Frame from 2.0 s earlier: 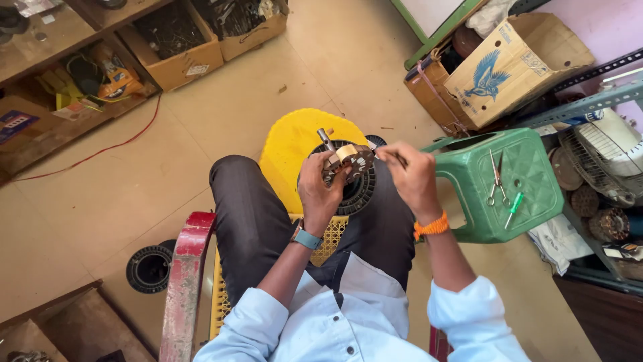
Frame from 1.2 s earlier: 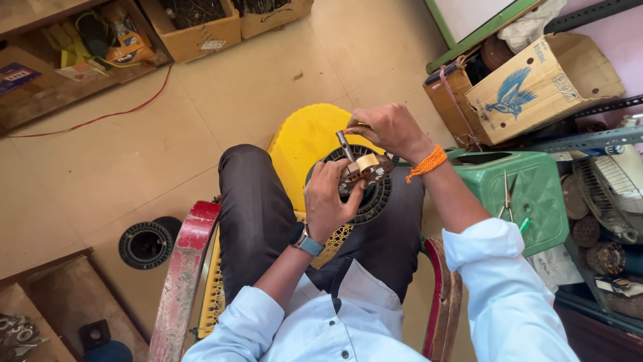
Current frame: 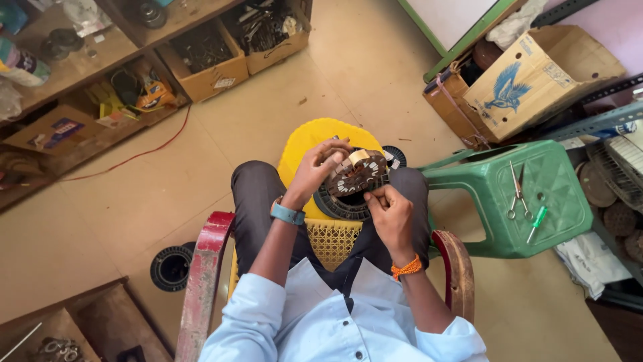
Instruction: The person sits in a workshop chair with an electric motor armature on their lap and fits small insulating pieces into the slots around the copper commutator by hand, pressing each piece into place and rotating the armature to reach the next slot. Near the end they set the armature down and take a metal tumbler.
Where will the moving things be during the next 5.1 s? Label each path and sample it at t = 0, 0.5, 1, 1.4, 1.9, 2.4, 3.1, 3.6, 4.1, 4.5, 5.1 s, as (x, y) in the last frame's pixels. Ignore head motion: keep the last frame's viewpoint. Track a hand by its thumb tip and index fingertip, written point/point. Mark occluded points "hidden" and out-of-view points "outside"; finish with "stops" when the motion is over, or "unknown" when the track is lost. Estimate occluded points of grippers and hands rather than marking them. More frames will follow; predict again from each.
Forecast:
left hand: (343, 156)/(348, 149) (364, 173)/(346, 158) (366, 177)/(352, 166) (337, 158)/(340, 140) (347, 162)/(350, 157) (365, 171)/(352, 156) (370, 170)/(356, 157) (375, 175)/(361, 163) (351, 163)/(346, 153) (354, 163)/(355, 152) (368, 170)/(352, 152)
right hand: (367, 195)/(372, 201) (393, 150)/(398, 150) (361, 139)/(366, 134) (347, 133)/(352, 126) (369, 181)/(374, 182) (409, 179)/(409, 183) (353, 123)/(361, 121) (364, 125)/(373, 122) (347, 138)/(350, 132) (378, 177)/(384, 177) (392, 186)/(393, 190)

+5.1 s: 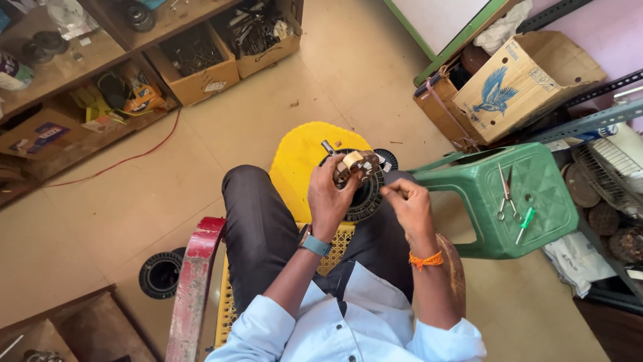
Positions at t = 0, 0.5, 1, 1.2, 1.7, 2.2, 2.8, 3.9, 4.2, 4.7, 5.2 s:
round slotted motor armature with shaft and copper coil: (356, 167) (357, 170) (360, 173) (360, 178) (359, 176) (358, 169) (359, 175) (360, 179) (358, 175) (367, 184) (350, 185)
left hand: (359, 174)/(344, 156) (361, 176)/(345, 164) (359, 187)/(346, 166) (335, 160)/(333, 155) (348, 165)/(343, 160) (361, 175)/(343, 165) (364, 180)/(348, 172) (346, 173)/(344, 167) (343, 166)/(343, 162) (382, 195)/(371, 163) (368, 206)/(334, 152)
right hand: (383, 189)/(385, 193) (363, 149)/(367, 145) (344, 149)/(347, 145) (339, 150)/(343, 145) (372, 179)/(376, 181) (395, 175)/(397, 171) (368, 151)/(375, 148) (369, 167)/(376, 163) (362, 203)/(366, 209) (390, 189)/(391, 197) (368, 172)/(373, 175)

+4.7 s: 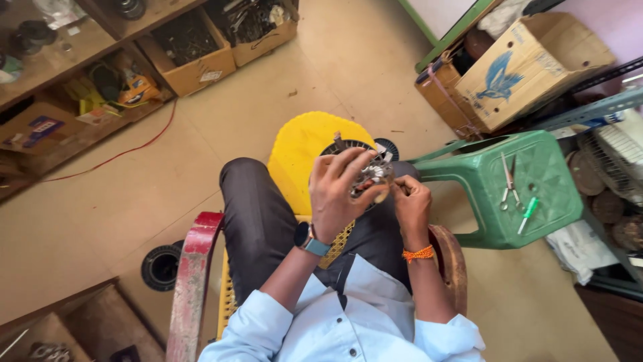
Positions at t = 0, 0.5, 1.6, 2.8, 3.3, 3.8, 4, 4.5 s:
round slotted motor armature with shaft and copper coil: (367, 176) (350, 177) (335, 157) (330, 161) (333, 162) (336, 166) stops
left hand: (382, 187)/(371, 155) (368, 199)/(333, 143) (335, 154)/(328, 131) (325, 163)/(321, 138) (328, 166)/(324, 139) (331, 167)/(327, 144) (335, 175)/(321, 139) (340, 175)/(312, 139)
right hand: (391, 180)/(392, 188) (368, 162)/(373, 166) (353, 151)/(358, 152) unknown

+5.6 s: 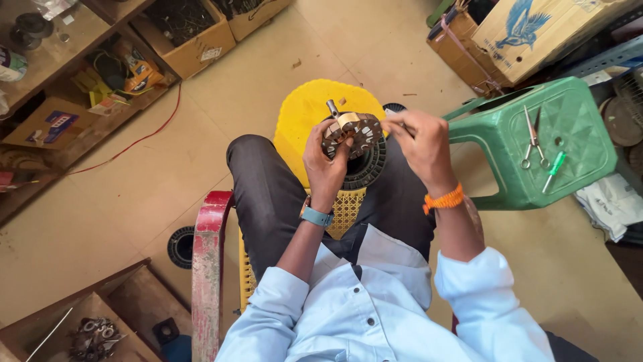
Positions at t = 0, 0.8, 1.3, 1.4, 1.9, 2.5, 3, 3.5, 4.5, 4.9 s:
left hand: (350, 140)/(335, 123) (340, 124)/(323, 93) (342, 116)/(339, 90) (341, 119)/(342, 102) (360, 143)/(349, 117) (360, 134)/(341, 119) (343, 109)/(334, 88) (342, 114)/(343, 110) (352, 136)/(337, 116) (353, 135)/(338, 113)
right hand: (389, 124)/(390, 121) (346, 94)/(353, 87) (355, 112)/(364, 109) (359, 132)/(366, 132) (373, 160)/(375, 163) (363, 96)/(371, 93) (341, 91)/(347, 83) (356, 146)/(364, 148) (388, 139)/(392, 137) (359, 97)/(366, 92)

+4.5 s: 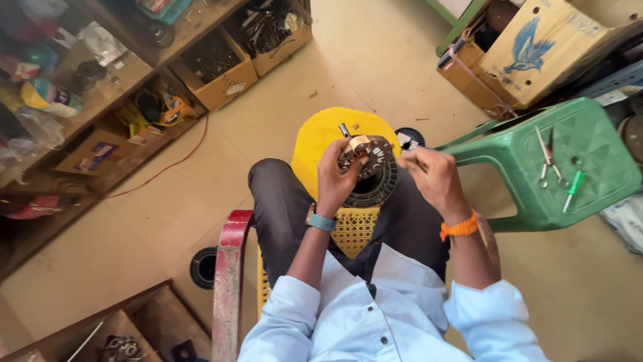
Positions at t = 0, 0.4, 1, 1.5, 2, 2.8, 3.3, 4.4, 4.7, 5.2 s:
left hand: (366, 159)/(351, 141) (366, 158)/(352, 138) (350, 131)/(345, 112) (352, 136)/(355, 124) (368, 154)/(351, 140) (351, 145)/(345, 126) (357, 129)/(359, 118) (362, 148)/(346, 141) (378, 209)/(364, 188) (365, 156)/(347, 141)
right hand: (400, 161)/(403, 160) (371, 124)/(377, 119) (355, 112)/(358, 105) (373, 164)/(381, 166) (396, 174)/(398, 175) (355, 118)/(362, 111) (362, 132)/(369, 125) (364, 161)/(368, 161) (363, 170)/(371, 168) (386, 188)/(389, 188)

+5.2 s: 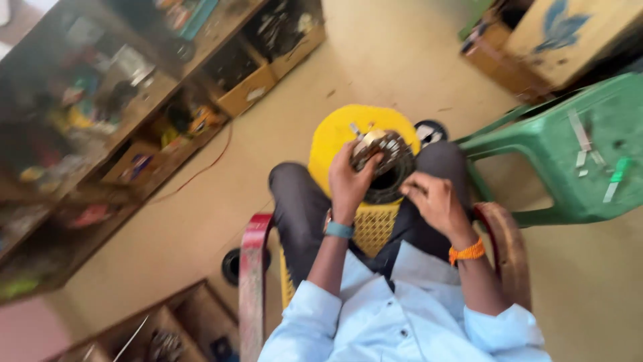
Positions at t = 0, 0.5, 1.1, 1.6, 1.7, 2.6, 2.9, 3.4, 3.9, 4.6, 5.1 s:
left hand: (381, 155)/(362, 140) (384, 156)/(368, 147) (374, 151)/(364, 137) (370, 143)/(368, 126) (371, 145)/(369, 122) (355, 141)/(364, 136) (377, 149)/(367, 133) (387, 151)/(371, 137) (389, 152)/(374, 134) (370, 139)/(372, 124) (388, 151)/(372, 132)
right hand: (406, 186)/(409, 185) (402, 120)/(410, 119) (367, 124)/(369, 117) (374, 131)/(380, 127) (375, 130)/(379, 126) (381, 161)/(387, 166) (392, 172)/(397, 174) (429, 131)/(429, 131) (370, 115)/(372, 108) (385, 151)/(393, 149) (405, 171)/(410, 174)

